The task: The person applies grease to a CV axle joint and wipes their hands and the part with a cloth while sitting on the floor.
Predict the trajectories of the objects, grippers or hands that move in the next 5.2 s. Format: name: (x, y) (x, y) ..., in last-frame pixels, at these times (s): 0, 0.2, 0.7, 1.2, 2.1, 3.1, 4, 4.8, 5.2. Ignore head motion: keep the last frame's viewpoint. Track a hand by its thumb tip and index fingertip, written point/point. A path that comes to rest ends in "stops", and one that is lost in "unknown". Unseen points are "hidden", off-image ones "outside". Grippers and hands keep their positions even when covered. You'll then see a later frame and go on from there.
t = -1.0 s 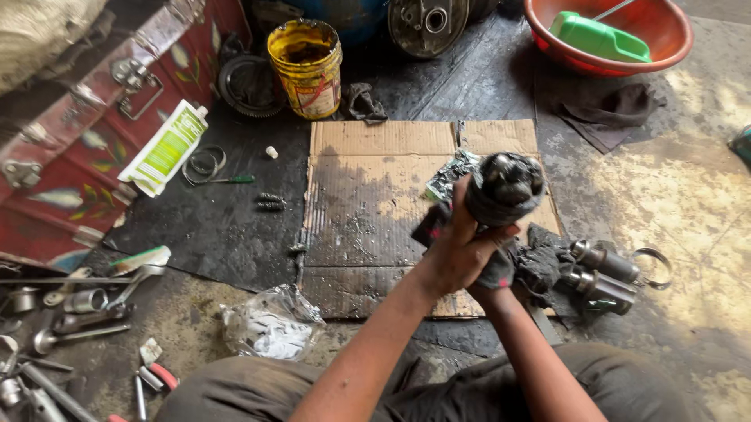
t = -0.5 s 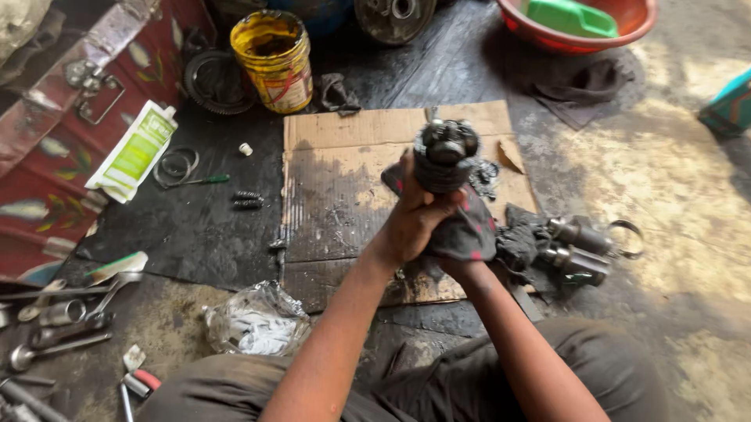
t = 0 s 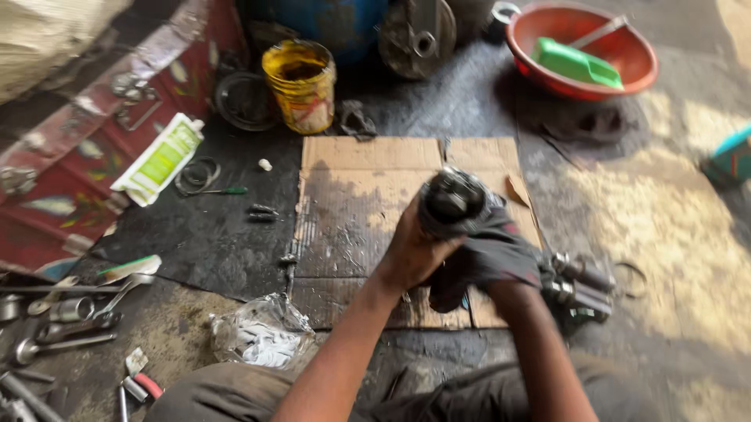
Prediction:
CV axle with black rubber boots: (451, 209) (453, 216) (433, 247) (425, 249) (437, 254) (444, 265) (392, 252) (384, 255) (377, 255)
dark cloth with red spots: (487, 256) (535, 252) (493, 286) (460, 294) (475, 287) (475, 272) (479, 235) (453, 253) (456, 241)
left hand: (474, 233)/(466, 190) (475, 238)/(463, 200) (441, 261)/(441, 235) (426, 248)/(422, 236) (453, 264)/(450, 232) (446, 292)/(443, 259) (464, 270)/(469, 231) (467, 270)/(457, 244) (463, 284)/(464, 251)
right hand: (456, 262)/(462, 233) (495, 265)/(502, 233) (446, 301)/(458, 269) (444, 292)/(438, 296) (453, 289)/(459, 299) (467, 302)/(467, 309) (494, 279)/(506, 305) (481, 274)/(493, 290) (496, 284)/(481, 289)

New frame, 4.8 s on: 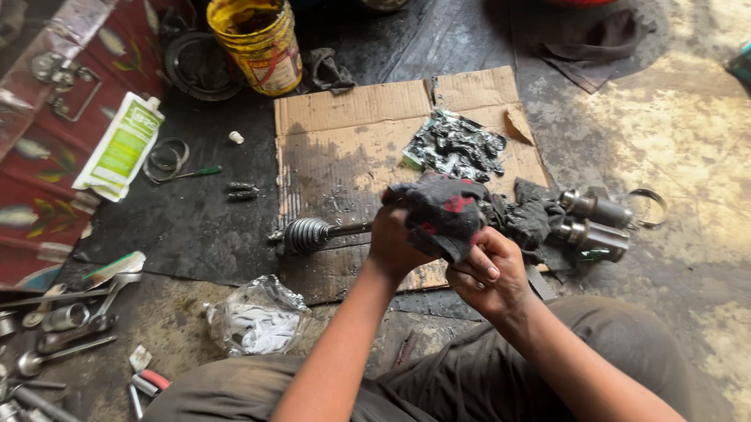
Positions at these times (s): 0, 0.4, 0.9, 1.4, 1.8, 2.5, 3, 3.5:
CV axle with black rubber boots: (366, 227) (359, 228) (477, 251) (424, 239) (420, 237) (413, 235) (415, 231) (417, 228)
dark cloth with red spots: (444, 213) (441, 204) (470, 215) (534, 186) (505, 226) (487, 226) (496, 190) (511, 232)
left hand: (458, 232)/(445, 205) (456, 248)/(454, 210) (446, 296)/(460, 248) (418, 286)/(454, 221) (414, 286)/(451, 213) (405, 285)/(446, 209) (407, 282)/(446, 206) (413, 282)/(445, 201)
right hand: (476, 233)/(490, 249) (490, 246)/(473, 254) (538, 232)/(504, 230) (559, 174)/(538, 205) (524, 194)/(519, 199) (517, 202)/(493, 200) (514, 186)/(517, 186) (542, 178)/(529, 173)

